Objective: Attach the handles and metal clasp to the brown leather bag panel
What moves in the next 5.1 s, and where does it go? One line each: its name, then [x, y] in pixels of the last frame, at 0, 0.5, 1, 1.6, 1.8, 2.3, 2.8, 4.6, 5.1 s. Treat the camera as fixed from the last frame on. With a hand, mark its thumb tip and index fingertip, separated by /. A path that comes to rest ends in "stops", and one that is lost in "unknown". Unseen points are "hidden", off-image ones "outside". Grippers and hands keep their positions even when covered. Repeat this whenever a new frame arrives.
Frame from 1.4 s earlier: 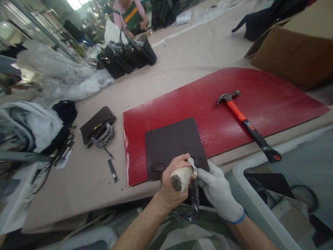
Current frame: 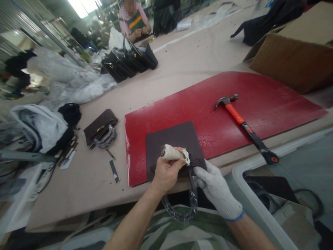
red and black claw hammer: [242, 124] [242, 124] [242, 124] [242, 124] [242, 124] [242, 124] [242, 124] [279, 153] [270, 167]
white tape-wrapped pronged punch: [174, 153] [169, 149] [172, 151] [175, 151] [174, 150] [173, 146] [179, 140] [187, 156] [189, 158]
left hand: [186, 158]/[182, 153] [180, 155]/[180, 151] [185, 160]/[183, 154] [188, 160]/[185, 154] [187, 157]/[184, 152] [188, 154]/[186, 152] [189, 153]/[190, 148] [196, 158]/[196, 155] [196, 158]/[197, 153]
right hand: [193, 168]/[193, 166] [196, 170]/[194, 169] [194, 169]/[193, 166] [194, 168]/[194, 169] [192, 168]/[194, 171] [193, 167]/[194, 171] [192, 160]/[194, 166] [262, 149]/[264, 157] [271, 173]/[264, 169]

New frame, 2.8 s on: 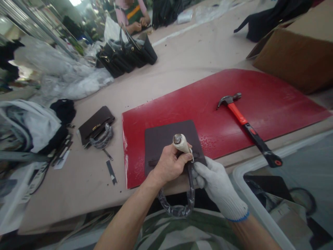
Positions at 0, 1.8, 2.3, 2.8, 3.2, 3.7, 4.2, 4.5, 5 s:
red and black claw hammer: [246, 124] [298, 165] [281, 175] [245, 144] [231, 133] stops
white tape-wrapped pronged punch: [182, 145] [195, 154] [197, 155] [196, 153] [194, 155] [123, 132] [86, 163] [85, 174] [85, 174]
left hand: [191, 155]/[191, 150] [197, 161]/[197, 158] [197, 160]/[198, 156] [197, 161]/[198, 156] [197, 161]/[197, 157] [131, 136]/[129, 139] [89, 169]/[90, 173] [101, 169]/[100, 168] [156, 162]/[159, 163]
right hand: [193, 163]/[195, 169] [278, 159]/[275, 166] [282, 183]/[272, 176] unknown

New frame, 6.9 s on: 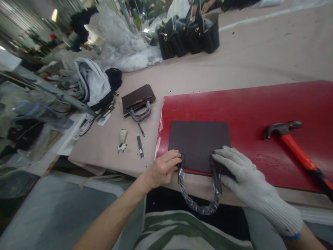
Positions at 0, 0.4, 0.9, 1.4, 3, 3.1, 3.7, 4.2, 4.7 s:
brown leather bag panel with wrapped handles: [199, 147] [203, 148] [205, 148] [205, 148] [205, 148] [205, 148] [207, 154] stops
flat dark metal punch: [140, 147] [140, 147] [140, 147] [140, 144] [189, 151] [188, 153] [187, 155] [184, 155] [186, 159]
left hand: [175, 165]/[183, 162] [179, 167]/[187, 164] [166, 158]/[170, 152] [145, 143]/[139, 147] [193, 156]/[191, 151] [193, 157]/[192, 153] [193, 157]/[186, 150] [189, 156]/[181, 150] [190, 160]/[185, 155]

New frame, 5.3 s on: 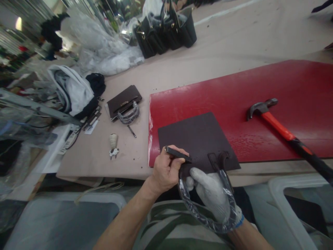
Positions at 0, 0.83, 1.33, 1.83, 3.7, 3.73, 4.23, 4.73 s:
red and black claw hammer: [291, 139] [291, 139] [291, 139] [291, 139] [296, 163] [299, 155] [283, 140] [283, 140]
flat dark metal punch: [178, 154] [180, 153] [190, 145] [194, 151] [196, 148] [196, 149] [193, 153] [189, 154]
left hand: [183, 157]/[181, 153] [183, 156]/[184, 152] [191, 149]/[193, 146] [195, 155]/[197, 151] [196, 155]/[198, 151] [196, 155]/[198, 151] [195, 156]/[198, 153] [193, 160]/[194, 159]
right hand: [189, 167]/[189, 184] [186, 168]/[187, 182] [190, 160]/[190, 171] unknown

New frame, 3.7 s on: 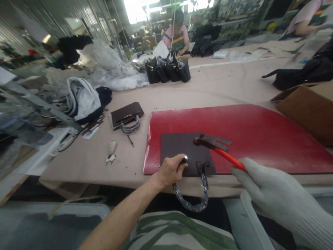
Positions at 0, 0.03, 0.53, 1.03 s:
red and black claw hammer: [245, 169] [247, 164] [242, 156] [242, 156]
right hand: [232, 169]/[242, 175] [235, 166]/[243, 171] [216, 177]/[212, 181] unknown

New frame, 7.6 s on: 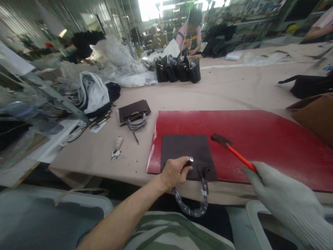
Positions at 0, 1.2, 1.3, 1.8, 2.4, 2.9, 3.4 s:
flat dark metal punch: [190, 161] [130, 144] [128, 143] [129, 151] stops
thin metal hole punch: [136, 138] [136, 138] [136, 138] [136, 142] [180, 156] [181, 157] [183, 158]
left hand: [189, 167]/[191, 165] [129, 147]/[127, 149] [130, 142]/[129, 146] [139, 137]/[138, 138] [186, 154]/[181, 154] [183, 155]/[181, 154] [185, 162]/[188, 163]

